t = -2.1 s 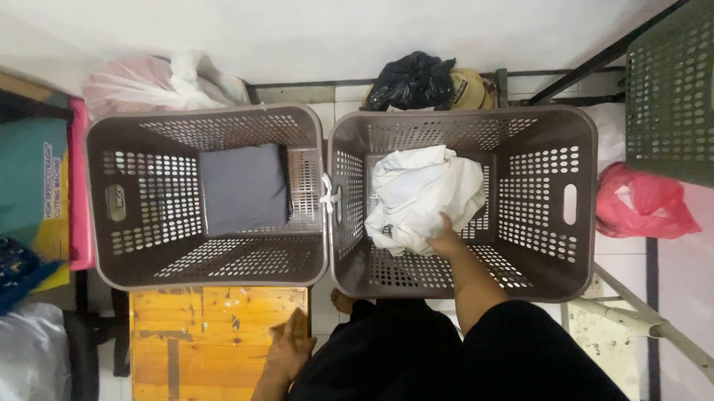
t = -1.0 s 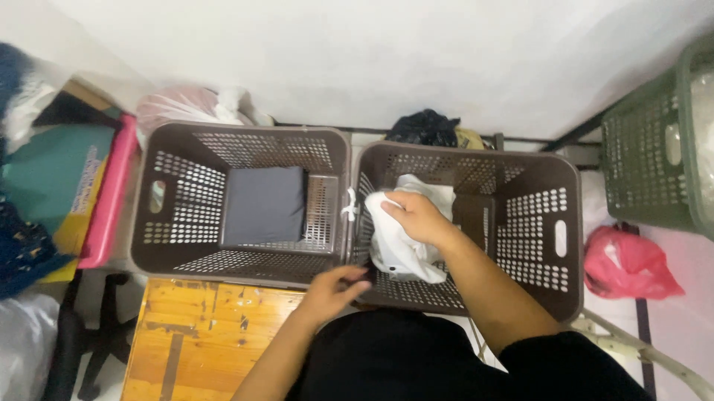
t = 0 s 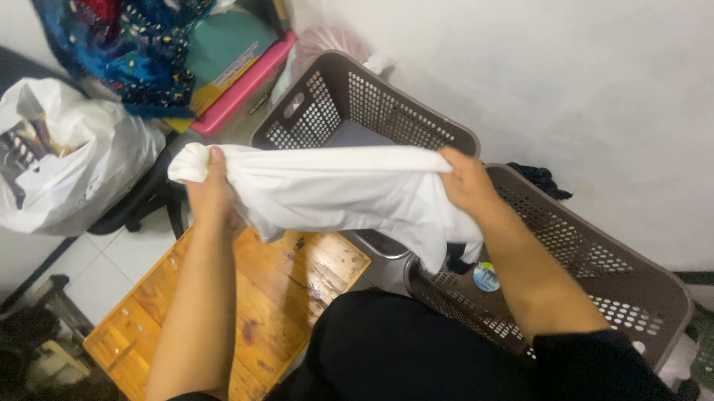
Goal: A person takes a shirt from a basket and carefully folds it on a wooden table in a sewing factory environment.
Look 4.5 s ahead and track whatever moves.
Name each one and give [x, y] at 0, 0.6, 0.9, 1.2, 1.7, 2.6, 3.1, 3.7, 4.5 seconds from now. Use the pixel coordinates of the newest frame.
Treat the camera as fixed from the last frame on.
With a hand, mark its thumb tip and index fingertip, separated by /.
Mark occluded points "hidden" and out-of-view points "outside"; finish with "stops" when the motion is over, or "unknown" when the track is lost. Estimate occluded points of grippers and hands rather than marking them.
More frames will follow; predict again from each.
white and black long-sleeved shirt: [340, 189] [301, 223] [285, 233] [288, 242] [292, 219] [262, 254] [210, 272] [241, 253] [113, 327]
left hand: [217, 141]/[201, 152] [170, 257]/[151, 275] [368, 266]/[378, 256] [356, 217]/[358, 200] [188, 203]/[202, 202] [247, 301]/[243, 296] [195, 268]/[197, 267] [200, 271]/[199, 254] outside
right hand: [440, 165]/[432, 161] [362, 134]/[353, 133] [307, 166]/[306, 168] [318, 215]/[311, 188] [376, 246]/[380, 235] [366, 236]/[369, 231] [246, 234]/[252, 219] [288, 279]/[287, 276] [248, 280]/[254, 274]

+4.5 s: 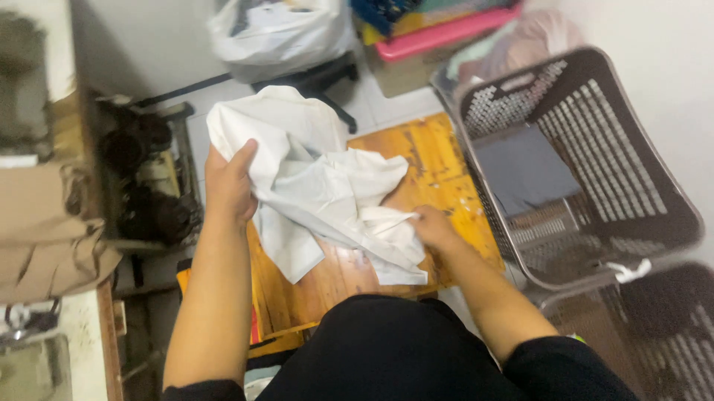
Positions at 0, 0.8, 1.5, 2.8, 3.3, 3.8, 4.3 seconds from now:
white and black long-sleeved shirt: [312, 189] [365, 155] [344, 199] [308, 104] [355, 115] [353, 172] [352, 176]
left hand: [256, 138]/[231, 121] [177, 222]/[165, 212] [330, 265]/[334, 262] [107, 162]/[105, 136] [127, 157]/[116, 171] [253, 197]/[247, 199] [301, 255]/[299, 258]
right hand: [408, 218]/[409, 216] [554, 170]/[544, 146] [372, 232]/[341, 214] [471, 5]/[465, 1] [458, 53]/[445, 35] [413, 161]/[406, 152] [421, 199]/[408, 181]

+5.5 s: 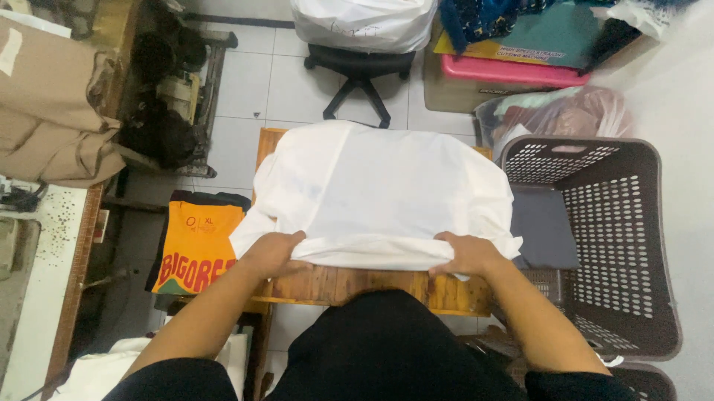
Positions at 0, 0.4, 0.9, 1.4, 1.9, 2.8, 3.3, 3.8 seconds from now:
white and black long-sleeved shirt: [379, 198] [364, 166] [367, 116] [370, 204] [360, 219] [365, 200] [355, 193] [364, 198]
left hand: [308, 266]/[300, 245] [283, 180]/[287, 169] [267, 167]/[272, 152] [286, 278]/[294, 260] [273, 293]/[281, 284] [242, 239]/[231, 241] [214, 215]/[211, 215] [226, 222]/[221, 221]
right hand: [433, 267]/[437, 241] [458, 166]/[455, 156] [483, 138]/[481, 126] [453, 272]/[438, 264] [459, 307]/[450, 282] [475, 242]/[490, 234] [511, 225]/[507, 224] [510, 223]/[510, 213]

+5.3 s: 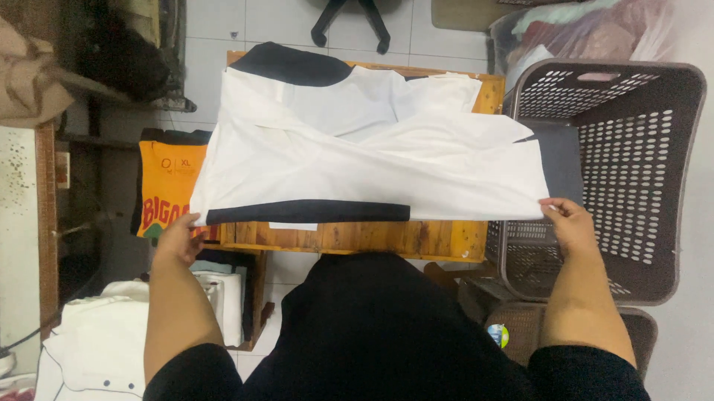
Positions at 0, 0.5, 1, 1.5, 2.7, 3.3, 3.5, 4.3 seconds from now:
white and black long-sleeved shirt: [366, 150] [356, 148] [364, 142] [361, 121] [369, 146] [358, 151] [347, 147] [328, 140]
left hand: [197, 213]/[194, 218] [216, 206]/[204, 214] [225, 197]/[213, 221] [165, 128]/[176, 138] [233, 216]/[226, 225] [275, 166]/[272, 156] [282, 143]/[279, 128] [252, 113]/[225, 81]
right hand: [543, 208]/[540, 203] [513, 197]/[535, 224] [521, 201]/[518, 204] [574, 144]/[574, 138] [531, 224]/[536, 219] [430, 145]/[425, 137] [341, 145]/[337, 134] [312, 109]/[325, 100]

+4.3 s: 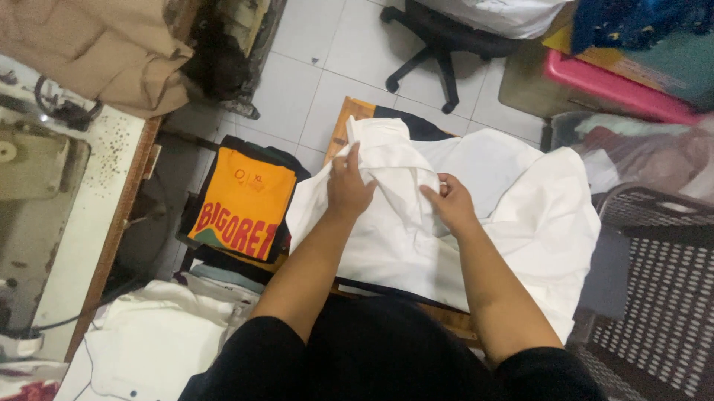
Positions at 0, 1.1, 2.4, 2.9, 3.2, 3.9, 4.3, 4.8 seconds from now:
white and black long-sleeved shirt: [435, 223] [449, 229] [446, 239] [444, 237] [444, 223] [467, 221] [483, 228] [455, 245]
left hand: [373, 181]/[357, 146] [372, 235]/[378, 214] [287, 250]/[282, 249] [354, 248]/[352, 231] [355, 228]/[352, 222] [449, 146]/[454, 141] [452, 177]/[449, 170] [441, 184]/[444, 161]
right hand: [425, 189]/[434, 180] [501, 277]/[487, 257] [526, 282]/[531, 272] [443, 268]/[441, 251] [432, 231]/[431, 222] [548, 194]/[575, 181] [577, 232]/[577, 223] [468, 207]/[461, 199]

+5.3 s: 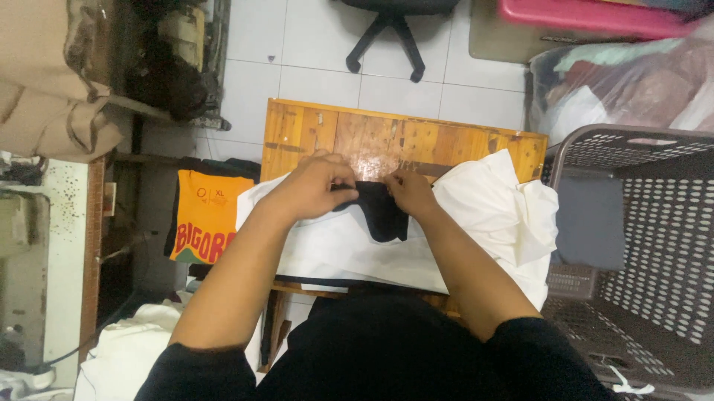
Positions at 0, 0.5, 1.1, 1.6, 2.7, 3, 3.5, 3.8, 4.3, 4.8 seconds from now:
white and black long-sleeved shirt: [390, 232] [381, 236] [379, 240] [362, 239] [350, 219] [354, 213] [362, 236] [371, 241] [366, 238] [360, 238]
left hand: [356, 196]/[357, 190] [317, 175]/[311, 165] [260, 200]/[266, 196] [248, 215]/[252, 203] [246, 149]/[251, 144] [245, 152]/[250, 141] [248, 182]/[252, 174] [245, 210]/[244, 199] [243, 186]/[250, 185] [243, 195]/[247, 193]
right hand: [387, 175]/[387, 181] [355, 198]/[356, 186] [365, 195]/[364, 191] [376, 153]/[372, 141] [381, 98]/[384, 85] [391, 114]/[400, 102] [402, 213]/[408, 200] [386, 242]/[392, 248] [389, 245]/[384, 230] [379, 275]/[381, 257]

